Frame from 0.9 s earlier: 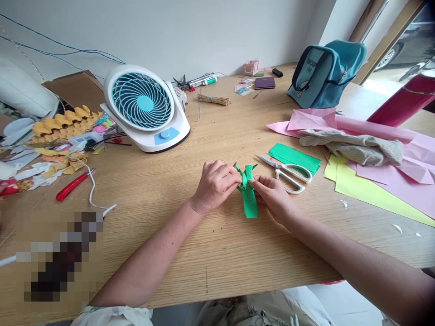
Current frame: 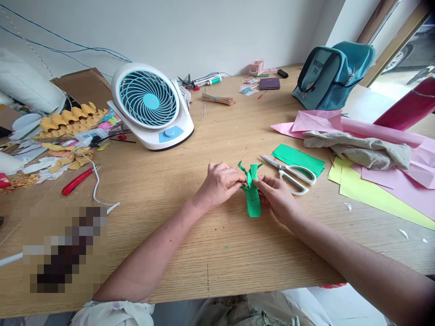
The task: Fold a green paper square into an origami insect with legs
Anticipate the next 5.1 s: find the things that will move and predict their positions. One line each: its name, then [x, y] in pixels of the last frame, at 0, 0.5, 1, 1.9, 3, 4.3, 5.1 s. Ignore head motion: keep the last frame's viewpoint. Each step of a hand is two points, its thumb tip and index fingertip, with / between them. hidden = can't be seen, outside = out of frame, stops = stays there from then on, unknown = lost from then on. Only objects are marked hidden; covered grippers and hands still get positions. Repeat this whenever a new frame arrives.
green paper origami insect: [251, 189] [252, 190] [252, 191] [251, 189] [250, 189] [251, 187] [241, 181]
left hand: [242, 183]/[245, 184] [243, 180]/[247, 184] [248, 183]/[249, 184] [244, 180]/[245, 181] [241, 184]/[243, 177] [258, 188]/[251, 186] [247, 178]/[239, 178]

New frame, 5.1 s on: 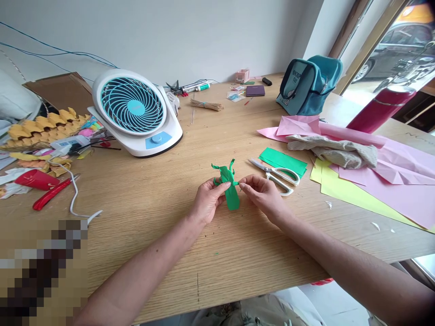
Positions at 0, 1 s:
green paper origami insect: [229, 186] [235, 192]
left hand: [234, 183]/[227, 183] [239, 189]/[235, 187]

